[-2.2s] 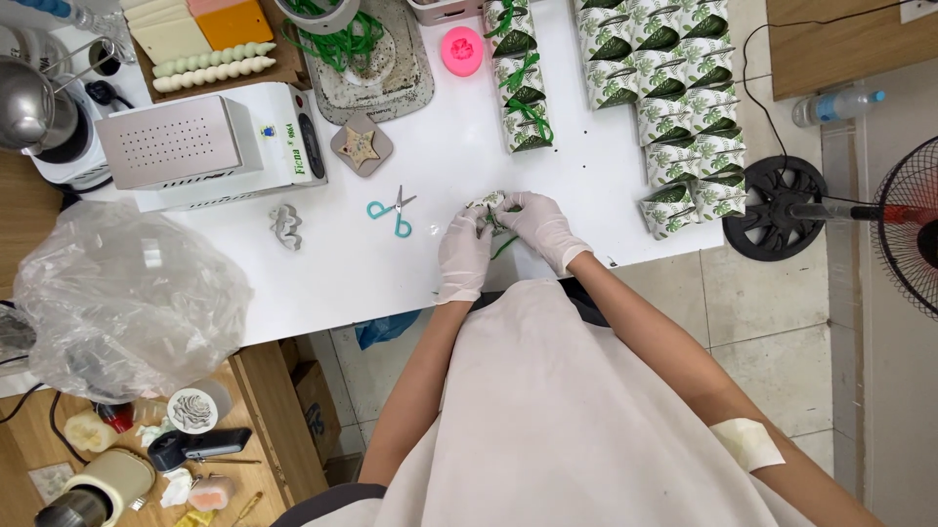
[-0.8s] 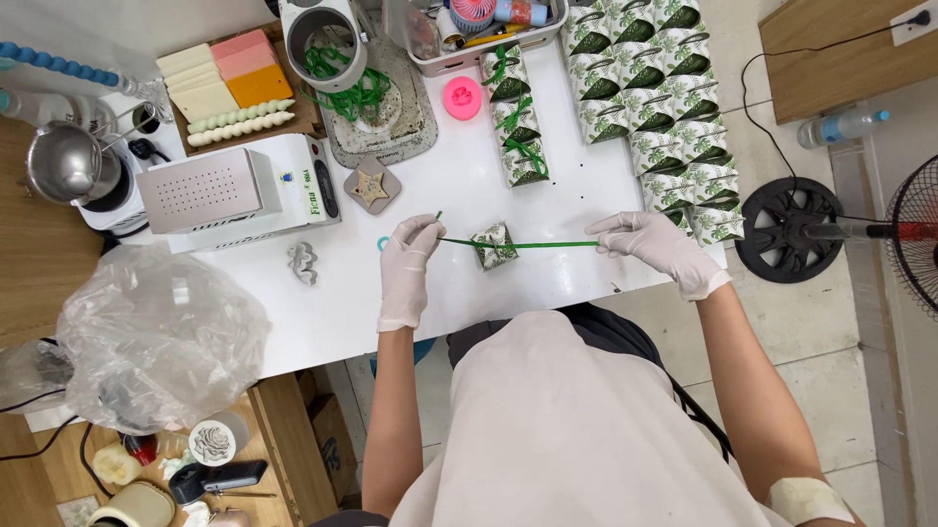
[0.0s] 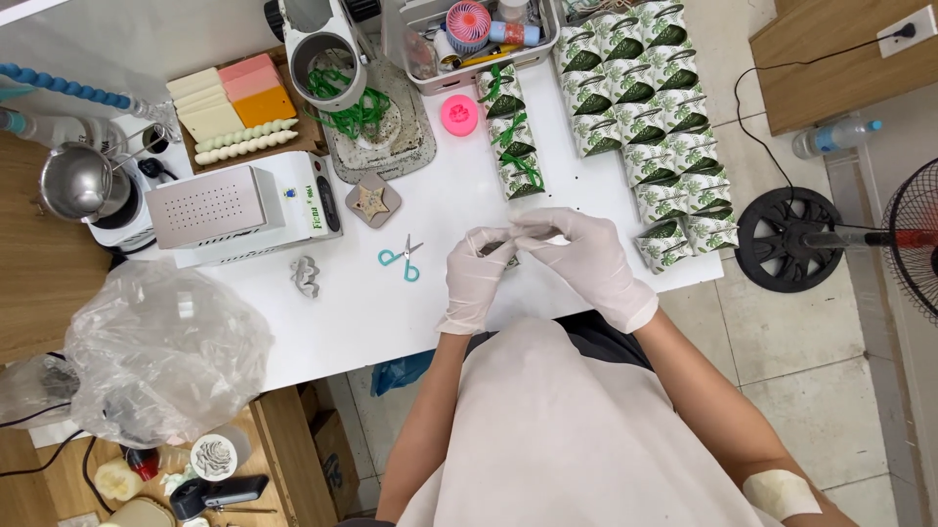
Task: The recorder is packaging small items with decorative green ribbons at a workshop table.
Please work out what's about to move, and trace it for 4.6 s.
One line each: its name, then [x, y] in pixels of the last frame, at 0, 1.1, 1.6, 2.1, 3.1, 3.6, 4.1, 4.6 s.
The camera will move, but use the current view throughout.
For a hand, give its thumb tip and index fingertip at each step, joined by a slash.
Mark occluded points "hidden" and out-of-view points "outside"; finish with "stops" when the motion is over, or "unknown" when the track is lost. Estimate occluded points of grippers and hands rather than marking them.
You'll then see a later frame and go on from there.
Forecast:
leaf-patterned gift box: [506, 255] [522, 256] [540, 266] [531, 275] [501, 255] [498, 257] [500, 255] [501, 250]
green ribbon: [509, 239] [522, 243] [534, 253] [527, 267] [497, 253] [499, 256] [507, 248] [506, 247]
left hand: [513, 244]/[512, 237] [518, 252]/[519, 248] [530, 243]/[535, 241] [511, 261]/[521, 246] [401, 260]/[404, 264] [491, 274]/[480, 254] [488, 264]/[485, 259] [489, 244]/[496, 238]
right hand: [523, 244]/[519, 210] [537, 235]/[537, 238] [560, 259]/[561, 264] [520, 252]/[513, 263] [589, 222]/[585, 226] [522, 251]/[523, 220] [517, 249]/[528, 236] [517, 247]/[521, 246]

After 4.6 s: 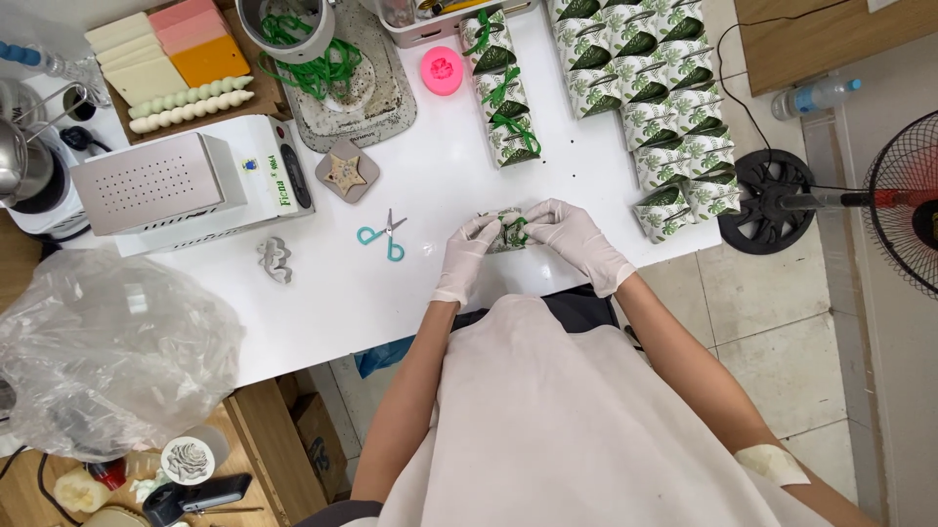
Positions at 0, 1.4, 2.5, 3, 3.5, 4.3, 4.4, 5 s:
leaf-patterned gift box: [509, 231] [507, 245] [494, 239] [505, 250] [490, 243] [495, 249] [492, 232] [471, 221]
green ribbon: [514, 228] [505, 230] [498, 238] [502, 241] [493, 248] [493, 236] [492, 232] [474, 210]
left hand: [496, 226]/[502, 219] [515, 233]/[510, 222] [506, 264]/[513, 254] [503, 241]/[505, 236] [504, 246]/[497, 243] [486, 234]/[487, 229] [486, 234]/[488, 227] [487, 234]/[482, 223]
right hand: [527, 228]/[529, 226] [520, 227]/[522, 225] [512, 245]/[506, 237] [511, 232]/[506, 233] [504, 239]/[507, 237] [501, 230]/[503, 233] stops

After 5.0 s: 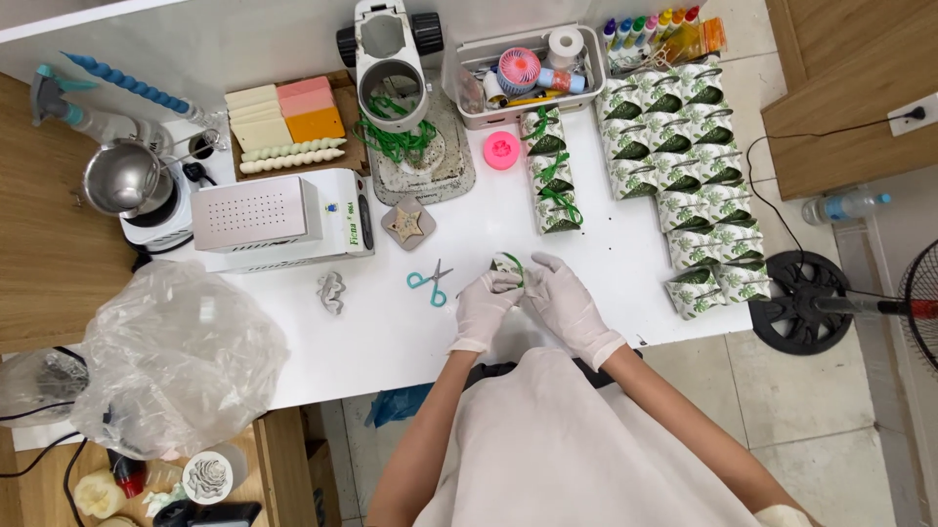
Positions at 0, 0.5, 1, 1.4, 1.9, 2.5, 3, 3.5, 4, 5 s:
leaf-patterned gift box: [507, 275] [514, 311] [511, 310] [506, 309] [504, 308] [505, 307] [506, 308] [558, 266] [553, 252] [553, 241]
green ribbon: [511, 266] [509, 292] [503, 295] [502, 301] [500, 307] [500, 310] [505, 313] [561, 267] [556, 254] [554, 242]
left hand: [520, 290]/[516, 279] [509, 293]/[505, 279] [504, 295]/[496, 279] [505, 302]/[495, 286] [505, 311]/[493, 288] [487, 319]/[478, 300] [488, 343]/[492, 277] [563, 282]/[531, 237] [559, 266]/[533, 228] [482, 243]/[476, 238]
right hand: [537, 290]/[536, 284] [519, 302]/[514, 285] [516, 293]/[512, 293] [517, 298]/[516, 299] [517, 306]/[515, 304] [532, 305]/[534, 305] [555, 305]/[557, 277] [637, 353]/[637, 333] [646, 353]/[645, 333] [644, 284]/[633, 275]

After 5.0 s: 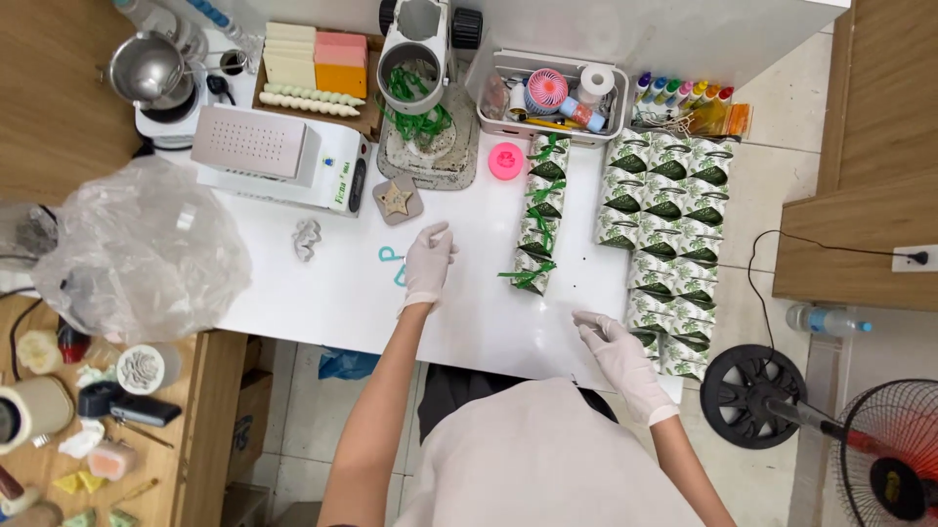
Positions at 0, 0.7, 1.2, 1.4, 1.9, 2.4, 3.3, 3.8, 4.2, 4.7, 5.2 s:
leaf-patterned gift box: [642, 347] [642, 347] [642, 347] [642, 347] [642, 347] [642, 347] [528, 318] [477, 282] [476, 284] [479, 288] [466, 297]
green ribbon: hidden hidden [425, 201] [423, 218] [466, 281] [567, 429] [579, 386] [494, 333] [485, 320] [479, 320] [472, 304]
left hand: [451, 235]/[449, 228] [443, 93]/[435, 107] [435, 235]/[434, 231] [435, 247]/[430, 246] [497, 313]/[494, 310] [593, 353]/[590, 346] [535, 316]/[526, 314] [482, 291]/[466, 285] [457, 303]/[454, 277] [466, 303]/[461, 286] [428, 296]/[426, 299]
right hand: [584, 330]/[580, 317] [518, 330]/[520, 322] [457, 213]/[452, 226] [451, 234]/[454, 247] [553, 299]/[540, 288] [654, 441]/[642, 423] [621, 387]/[614, 381] [503, 308]/[508, 308] [493, 296]/[501, 296] [480, 297]/[489, 295] [516, 324]/[520, 326]

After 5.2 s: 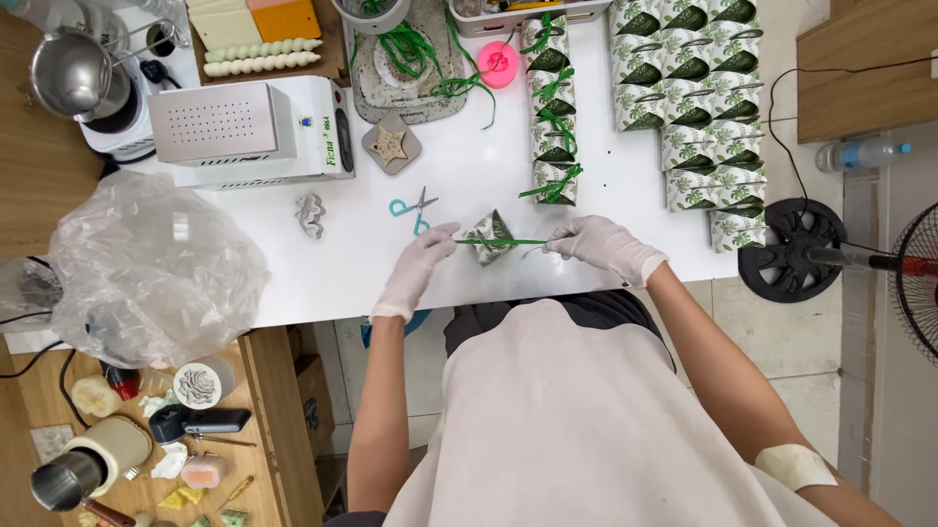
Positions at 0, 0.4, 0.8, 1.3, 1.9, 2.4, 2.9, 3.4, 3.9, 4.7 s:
leaf-patterned gift box: [490, 237] [446, 214] [516, 228] [518, 213] [521, 246] [513, 264] [488, 266] [511, 241] [522, 225] [531, 236]
green ribbon: [501, 242] [515, 218] [540, 213] [533, 212] [528, 240] [504, 247] [501, 270] [546, 296] [506, 233] [531, 239]
left hand: [454, 247]/[453, 250] [420, 229]/[422, 225] [502, 232]/[494, 216] [532, 229]/[528, 216] [534, 261]/[539, 248] [509, 228]/[526, 226] [507, 311]/[508, 304] [541, 305]/[552, 281] [430, 236]/[433, 236] [518, 248]/[520, 222]
right hand: [552, 249]/[555, 250] [606, 230]/[597, 227] [565, 217]/[554, 193] [564, 199]/[561, 177] [532, 217]/[522, 223] [552, 248]/[551, 251] [525, 244]/[497, 265] [534, 258]/[519, 275] [619, 205]/[611, 208] [554, 245]/[554, 220]

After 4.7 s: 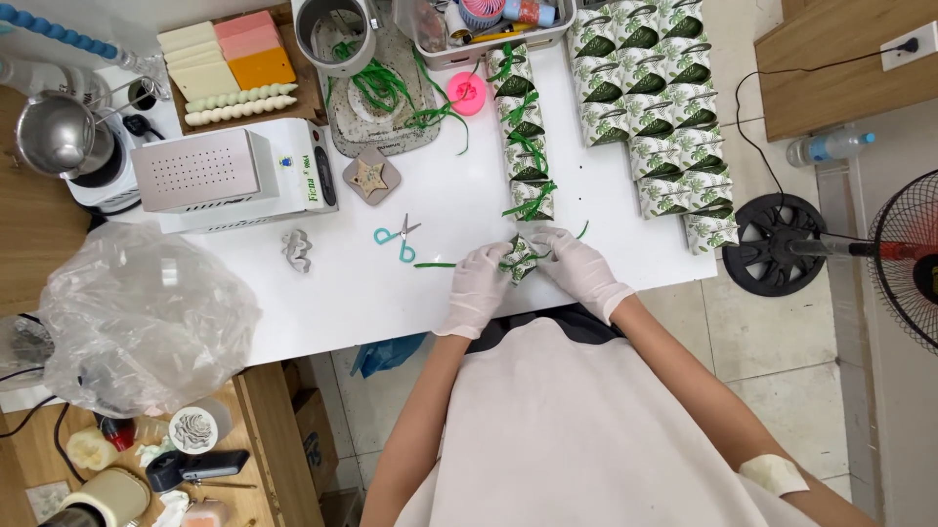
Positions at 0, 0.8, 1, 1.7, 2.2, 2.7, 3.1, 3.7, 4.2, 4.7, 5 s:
green ribbon: [516, 262] [508, 253] [511, 252] [514, 254] [515, 249] [508, 253] [507, 258] [499, 244] [508, 240] [502, 257] [498, 256]
left hand: [504, 272]/[504, 247] [497, 269]/[480, 238] [495, 275]/[484, 253] [497, 267]/[493, 260] [502, 262]/[500, 261] [502, 247]/[506, 246] [499, 252]/[503, 242] [493, 240]/[489, 236] [496, 244]/[501, 233] [520, 265]/[516, 252] [517, 269]/[519, 256]
right hand: [538, 266]/[536, 241] [535, 261]/[536, 248] [537, 262]/[540, 248] [539, 255]/[542, 250] [537, 251]/[543, 248] [529, 257]/[529, 254] [528, 258]/[528, 258] [529, 251]/[529, 250] [529, 242]/[526, 239] [520, 261]/[517, 252] [518, 258]/[511, 250]

